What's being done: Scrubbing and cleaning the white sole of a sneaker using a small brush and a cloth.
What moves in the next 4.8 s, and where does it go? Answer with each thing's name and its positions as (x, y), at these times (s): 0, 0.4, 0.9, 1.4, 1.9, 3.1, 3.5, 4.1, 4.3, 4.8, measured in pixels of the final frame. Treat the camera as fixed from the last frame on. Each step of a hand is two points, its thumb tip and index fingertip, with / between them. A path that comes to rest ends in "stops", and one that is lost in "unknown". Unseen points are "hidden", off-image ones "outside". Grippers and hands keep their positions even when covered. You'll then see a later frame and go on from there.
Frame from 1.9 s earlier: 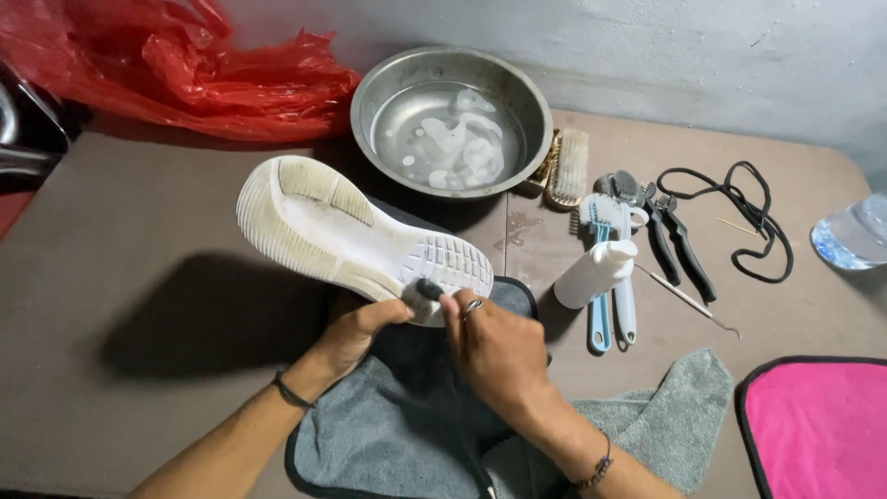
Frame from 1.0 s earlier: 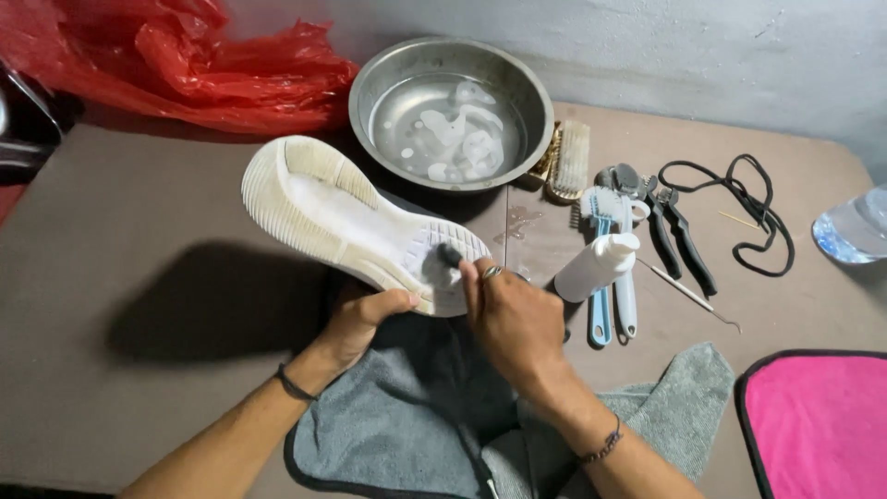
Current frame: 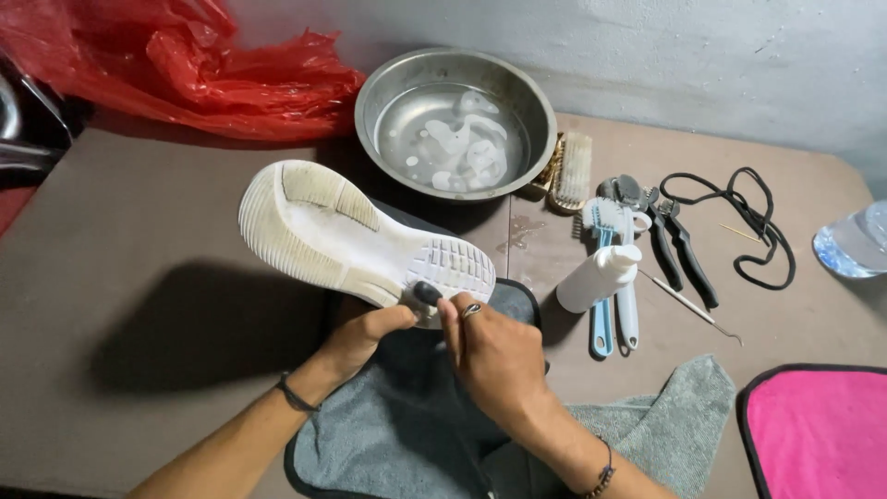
black sneaker with white sole: (363, 248) (369, 240) (367, 243) (365, 247) (367, 238) (371, 240) (367, 240) (352, 234) (341, 230) (353, 228)
small black brush: (428, 294) (450, 267) (437, 286) (436, 295) (457, 267) (451, 274) (462, 271) (497, 263) (500, 265) (509, 272)
left hand: (443, 319)/(433, 266) (446, 316)/(435, 267) (438, 313)/(435, 266) (434, 314)/(426, 267) (436, 318)/(423, 263) (433, 314)/(430, 266) (431, 310)/(428, 262) (414, 274)/(404, 227) (398, 266)/(391, 220) (404, 260)/(392, 223)
right hand: (442, 310)/(455, 320) (462, 280)/(476, 290) (447, 299)/(463, 310) (446, 309)/(459, 322) (465, 280)/(477, 292) (460, 286)/(477, 303) (465, 288)/(481, 302) (516, 271)/(503, 295) (522, 269)/(502, 294) (505, 282)/(517, 268)

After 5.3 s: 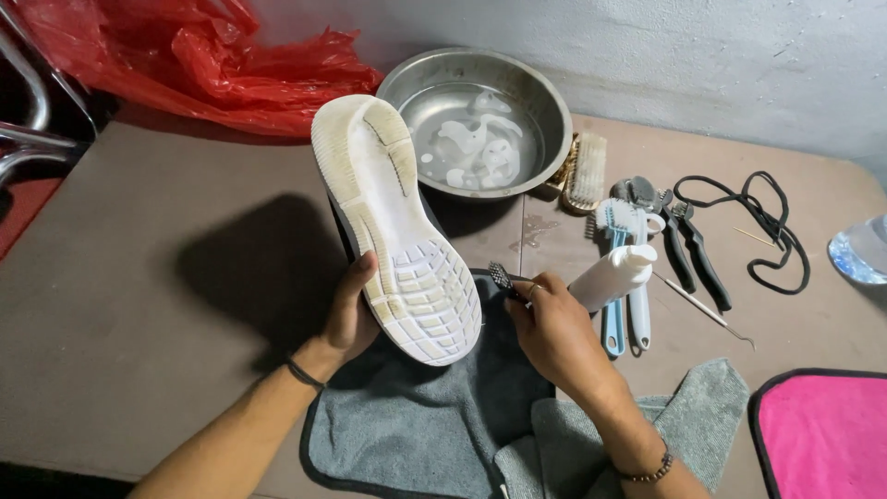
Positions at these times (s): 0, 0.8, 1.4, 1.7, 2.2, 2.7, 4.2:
black sneaker with white sole: (395, 231) (415, 249) (431, 266) (427, 262) (431, 263) stops
light gray microfiber cloth: (679, 435) (679, 435) (608, 416) (559, 409) (560, 416) (552, 413) (607, 409)
left hand: (377, 245)/(411, 232) (377, 255)/(428, 235) (400, 282)/(452, 253) (398, 275)/(444, 254) (406, 279)/(454, 262) (409, 280)/(454, 264) (428, 268)/(456, 269)
right hand: (511, 300)/(513, 283) (535, 435)/(592, 441) (496, 349)/(500, 321) (448, 362)/(444, 338) (451, 371)/(446, 332) (446, 354)/(434, 327) (509, 326)/(479, 308)

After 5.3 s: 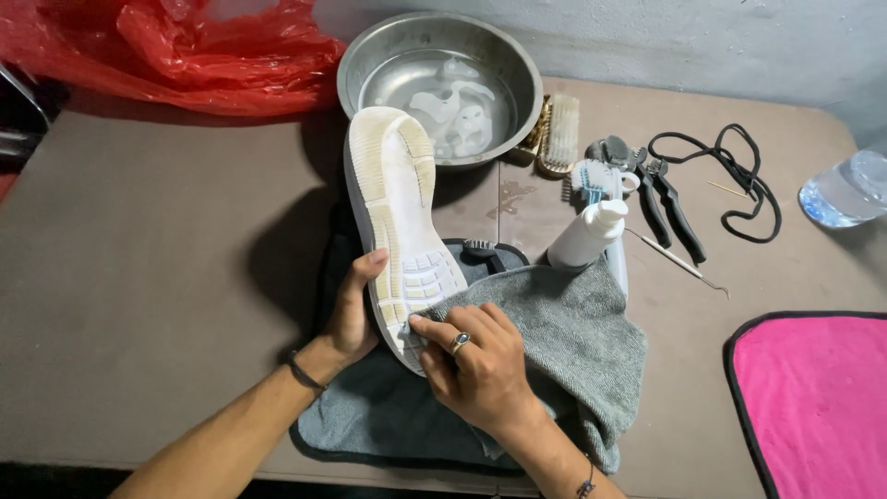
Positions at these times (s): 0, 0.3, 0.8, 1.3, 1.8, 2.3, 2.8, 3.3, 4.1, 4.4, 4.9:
left hand: (380, 254)/(424, 236) (384, 254)/(425, 238) (384, 256)/(427, 240) (386, 259)/(427, 239) (384, 260)/(427, 237) (385, 259)/(430, 240) (388, 264)/(428, 239) (386, 262)/(429, 244) (393, 267)/(437, 252) (393, 266)/(433, 257) (388, 270)/(434, 247)
right hand: (424, 334)/(417, 322) (469, 309)/(461, 282) (472, 317)/(446, 294) (466, 306)/(452, 290) (451, 308)/(444, 291) (434, 339)/(430, 327) (426, 338)/(426, 326) (454, 333)/(459, 322) (451, 328)/(456, 330) (466, 317)/(465, 306) (435, 326)/(433, 321)

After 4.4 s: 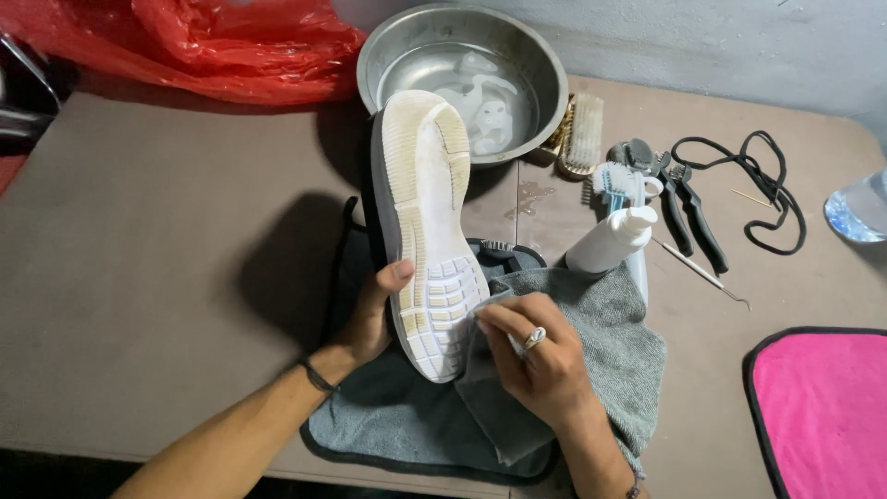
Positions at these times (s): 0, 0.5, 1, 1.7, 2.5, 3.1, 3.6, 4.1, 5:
black sneaker with white sole: (430, 236) (424, 236) (423, 235) (438, 246) (409, 233) (410, 226) (419, 233) stops
light gray microfiber cloth: (596, 355) (584, 358) (593, 359) (588, 359) (563, 368) (575, 371) (580, 373) (574, 371) (591, 365)
left hand: (409, 267)/(449, 257) (404, 270)/(450, 247) (407, 276)/(451, 245) (419, 284)/(458, 268) (367, 244)/(421, 221) (407, 281)/(429, 235) (423, 310)/(432, 242) (425, 327)/(432, 262) (391, 281)/(433, 261)
right hand: (484, 323)/(483, 311) (451, 331)/(451, 325) (474, 313)/(468, 311) (460, 310)/(453, 297) (614, 298)/(612, 290) (436, 325)/(444, 321) (439, 339)/(447, 335) (446, 331)/(451, 325) (488, 335)/(485, 334)

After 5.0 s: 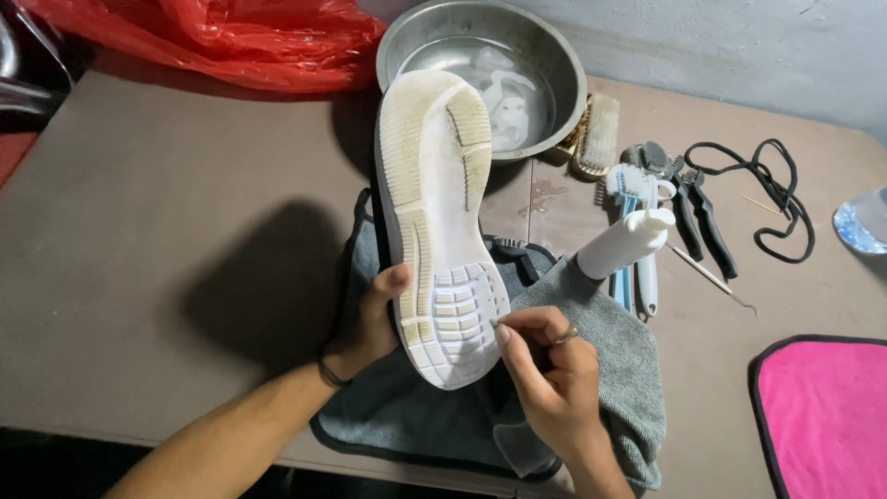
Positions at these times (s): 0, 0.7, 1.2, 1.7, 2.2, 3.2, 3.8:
black sneaker with white sole: (441, 230) (447, 232) (449, 238) (451, 236) (427, 223) (429, 205) (446, 237)
light gray microfiber cloth: (610, 363) (610, 368) (617, 363) (620, 363) (554, 376) (726, 378) (725, 390)
left hand: (408, 273)/(448, 255) (432, 260)/(466, 254) (458, 271)/(460, 224) (452, 271)/(451, 209) (384, 220)/(430, 198) (392, 238)/(435, 219) (448, 309)/(485, 239)
right hand: (504, 331)/(500, 330) (490, 295)/(479, 291) (492, 288)/(482, 294) (504, 283)/(489, 275) (544, 284)/(539, 275) (848, 321)/(844, 314) (512, 380)/(590, 266)

